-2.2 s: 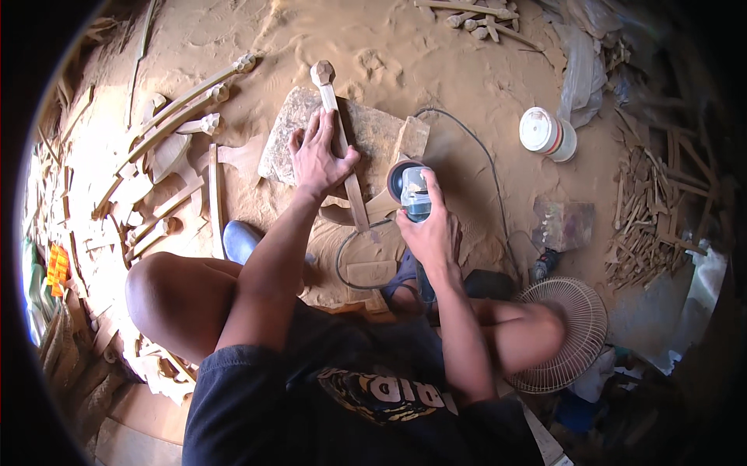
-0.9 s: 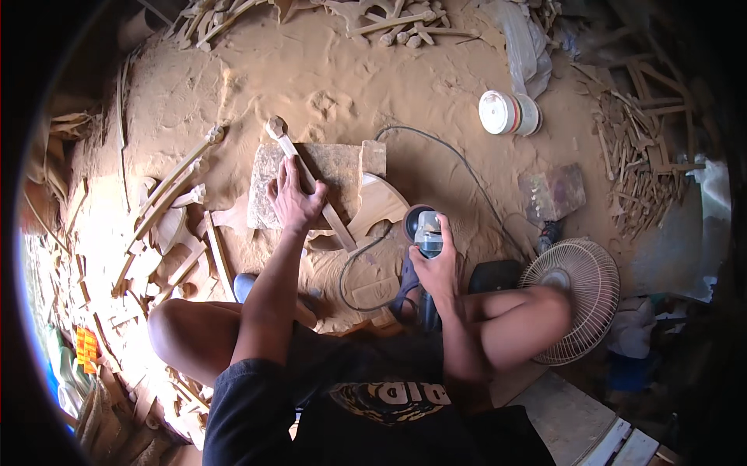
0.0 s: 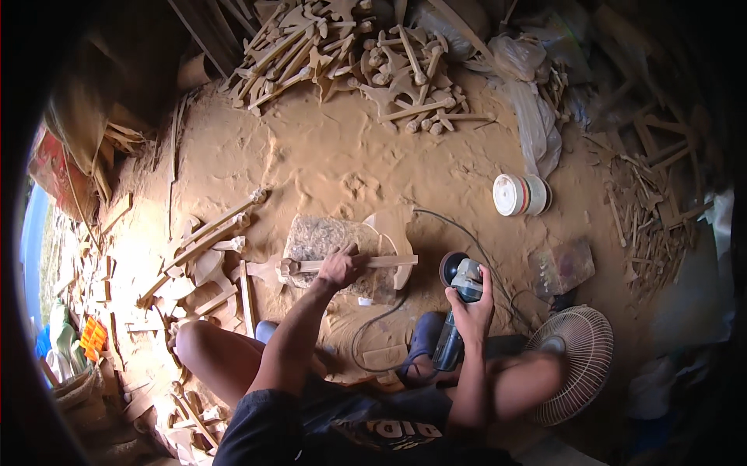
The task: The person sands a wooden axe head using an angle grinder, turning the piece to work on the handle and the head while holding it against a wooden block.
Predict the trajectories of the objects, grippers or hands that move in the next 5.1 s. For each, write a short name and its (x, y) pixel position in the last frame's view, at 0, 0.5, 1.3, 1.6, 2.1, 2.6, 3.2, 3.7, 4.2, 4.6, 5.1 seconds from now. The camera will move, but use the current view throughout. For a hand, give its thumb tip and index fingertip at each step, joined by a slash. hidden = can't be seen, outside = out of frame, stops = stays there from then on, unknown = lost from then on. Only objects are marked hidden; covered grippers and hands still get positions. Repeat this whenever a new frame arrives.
angle grinder: (460, 305) (412, 227) (403, 221) (420, 214) (463, 229) (504, 278) (444, 287) (375, 287) stops
wooden axe with knobbed handle: (353, 263) (349, 265) (349, 265) (348, 266) (352, 265) (340, 266) (325, 256) stops
left hand: (359, 268)/(361, 252) (372, 273)/(361, 263) (372, 272)/(358, 269) (370, 273)/(358, 269) (372, 274)/(366, 263) (349, 281)/(346, 261) (318, 237)/(309, 237) (330, 237)/(329, 242) stops
right hand: (449, 288)/(476, 265) (384, 215)/(387, 182) (374, 214)/(370, 187) (393, 203)/(394, 177) (439, 216)/(450, 188) (497, 253)/(513, 228) (414, 276)/(437, 230) (368, 294)/(354, 257) (368, 297)/(353, 261) stops

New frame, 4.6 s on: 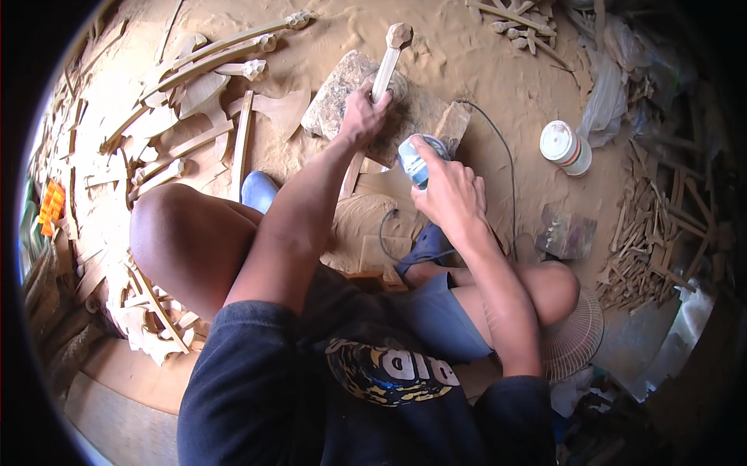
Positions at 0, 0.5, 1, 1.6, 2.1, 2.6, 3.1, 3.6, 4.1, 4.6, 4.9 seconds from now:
angle grinder: (432, 181) (434, 176) (466, 165) (425, 190) (421, 190) (430, 177) (447, 173) (434, 180) (486, 169) (466, 246) (450, 254)
left hand: (391, 94)/(382, 96) (390, 94)/(380, 96) (374, 85)/(372, 85) (373, 88)/(366, 86) (373, 86)/(366, 85) (374, 87)/(367, 84) (376, 88)/(365, 84) (376, 88)/(366, 85) (388, 86)/(385, 86) (374, 95)/(370, 101) (373, 95)/(366, 103)
right hand: (421, 188)/(418, 139) (422, 184)/(421, 136) (453, 170)/(465, 120) (416, 200)/(413, 150) (410, 199)/(406, 150) (421, 188)/(413, 140) (437, 180)/(438, 132) (424, 190)/(420, 142) (467, 166)/(494, 123) (467, 225)/(502, 210) (447, 231)/(482, 214)

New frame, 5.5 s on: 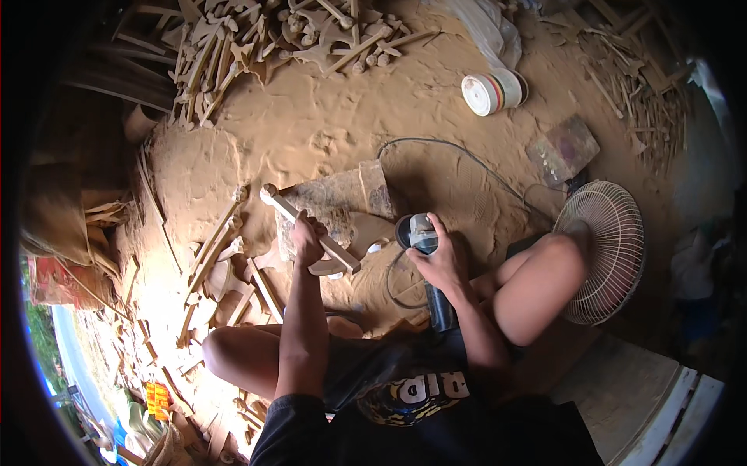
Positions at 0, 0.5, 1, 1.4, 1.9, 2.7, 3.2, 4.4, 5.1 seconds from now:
angle grinder: (428, 262) (430, 262) (406, 275) (401, 275) (401, 268) (418, 272) (404, 264) (433, 262) (536, 186)
wooden axe with knobbed handle: (313, 232) (309, 233) (313, 231) (312, 232) (312, 234) (313, 231) (314, 231) (311, 231) (260, 212)
left hand: (305, 210)/(303, 221) (303, 211)/(301, 223) (304, 210)/(303, 222) (305, 212)/(304, 222) (304, 211)/(303, 223) (305, 211)/(305, 221) (308, 211)/(308, 219) (306, 210)/(306, 220) (248, 193)/(252, 209)
right hand: (413, 250)/(432, 214) (413, 249)/(434, 212) (384, 271)/(395, 227) (379, 273)/(389, 229) (380, 264)/(392, 221) (397, 262)/(416, 220) (381, 256)/(393, 215) (414, 249)/(434, 213) (546, 157)/(551, 129)

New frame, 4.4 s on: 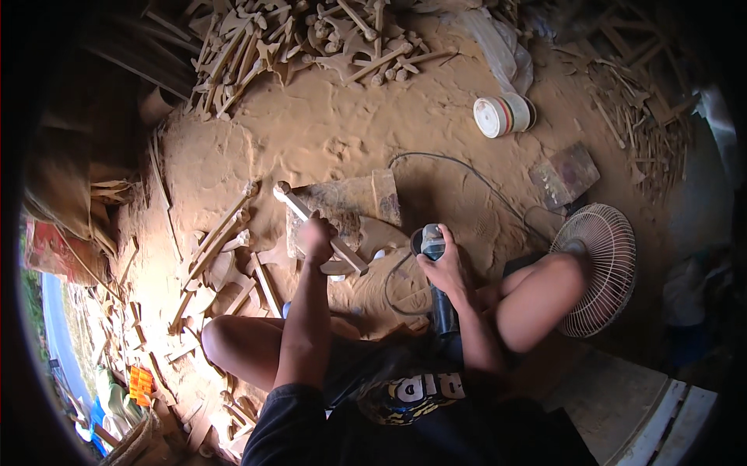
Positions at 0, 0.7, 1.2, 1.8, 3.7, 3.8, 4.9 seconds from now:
angle grinder: (438, 270) (540, 203) (524, 190) (501, 167) (505, 169) (507, 169) (497, 188)
wooden axe with knobbed handle: (322, 231) (283, 201) (124, 210) (194, 401) (257, 439) stops
wooden axe with broad blade: (266, 287) (266, 287) (266, 287) (266, 287) (227, 293) (224, 285) (283, 234)
left hand: (318, 211)/(318, 220) (270, 184)/(272, 200) (98, 253)/(100, 235) (189, 398)/(188, 399) (250, 314)/(249, 321) (237, 308)/(235, 315) (286, 236)/(284, 230)
right hand: (420, 256)/(442, 225) (550, 177)/(557, 154) (553, 153)/(528, 153) (521, 125)/(498, 130) (529, 132)/(504, 131) (529, 133)/(504, 131) (511, 150)/(490, 144)

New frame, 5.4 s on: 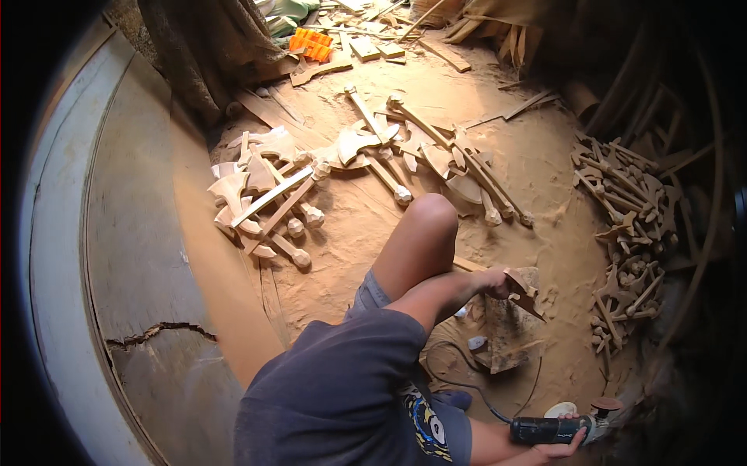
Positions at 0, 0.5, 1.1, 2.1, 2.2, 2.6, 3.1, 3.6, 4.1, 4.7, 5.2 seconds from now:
angle grinder: (560, 430) (581, 418) (562, 416) (564, 425) (563, 429) (556, 435) (555, 432) (549, 444) (542, 452) stops
wooden axe with knobbed handle: (273, 196) (273, 196) (273, 196) (273, 196) (273, 196) (304, 200) (338, 270) stops
wooden axe with broad blade: (484, 274) (485, 275) (501, 273) (450, 204) stops
wooden axe with back spike: (284, 211) (284, 211) (284, 211) (284, 211) (308, 205) (322, 221) (331, 157) (360, 96) (538, 116) (601, 336) (569, 300)
left hand: (506, 292)/(516, 291) (508, 295)/(513, 294) (519, 286)/(525, 281) (286, 200)/(305, 208) (288, 201)/(301, 213) (305, 221)/(306, 220) (325, 145)/(304, 130) (368, 89)/(343, 65) (541, 84)/(534, 84) (610, 331)/(613, 307) (600, 229)/(608, 253)
right hand: (586, 429)/(582, 416) (611, 413)/(597, 403) (589, 411)/(586, 400) (579, 417)/(586, 414) (586, 424)/(588, 418) (584, 435)/(581, 428) (579, 429)/(583, 424) (570, 442)/(580, 442) (567, 456)/(565, 447) (566, 452)/(564, 443) (570, 451)/(566, 440)

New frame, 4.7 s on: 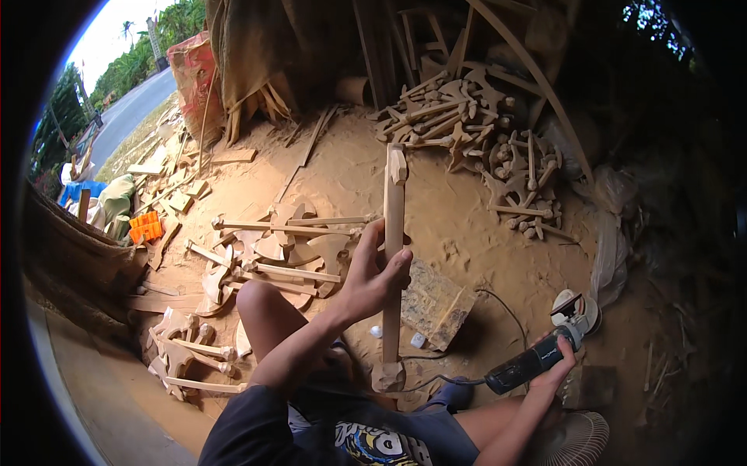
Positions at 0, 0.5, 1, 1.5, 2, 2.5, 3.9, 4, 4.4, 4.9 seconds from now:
angle grinder: (539, 356) (539, 356) (535, 356) (529, 357) (529, 361) (530, 359) (545, 350) (544, 347) (537, 334) (531, 334)
wooden axe with knobbed handle: (243, 340) (243, 340) (243, 340) (243, 340) (243, 340) (243, 340) (243, 340) (243, 340) (254, 379) (258, 381)
wooden axe with back spike: (393, 266) (356, 267) (372, 264) (355, 264) (362, 274) (369, 275) (189, 339) (188, 373) (205, 378) (205, 378)
left hand: (409, 249)/(401, 228) (333, 196)/(351, 203) (358, 225)/(358, 225) (313, 225)/(325, 237) (344, 232)/(347, 245) (353, 240)/(351, 252) (193, 330)/(189, 330) (191, 360)/(181, 354) (259, 414)/(249, 412) (268, 420)/(260, 417)
right hand: (564, 337)/(554, 332) (565, 333)/(552, 330) (563, 331)/(550, 329) (552, 332)/(546, 329) (555, 334)/(546, 332) (554, 333)/(546, 331) (563, 323)/(550, 323) (562, 320)/(549, 322) (553, 307)/(541, 308) (548, 306)/(533, 308)

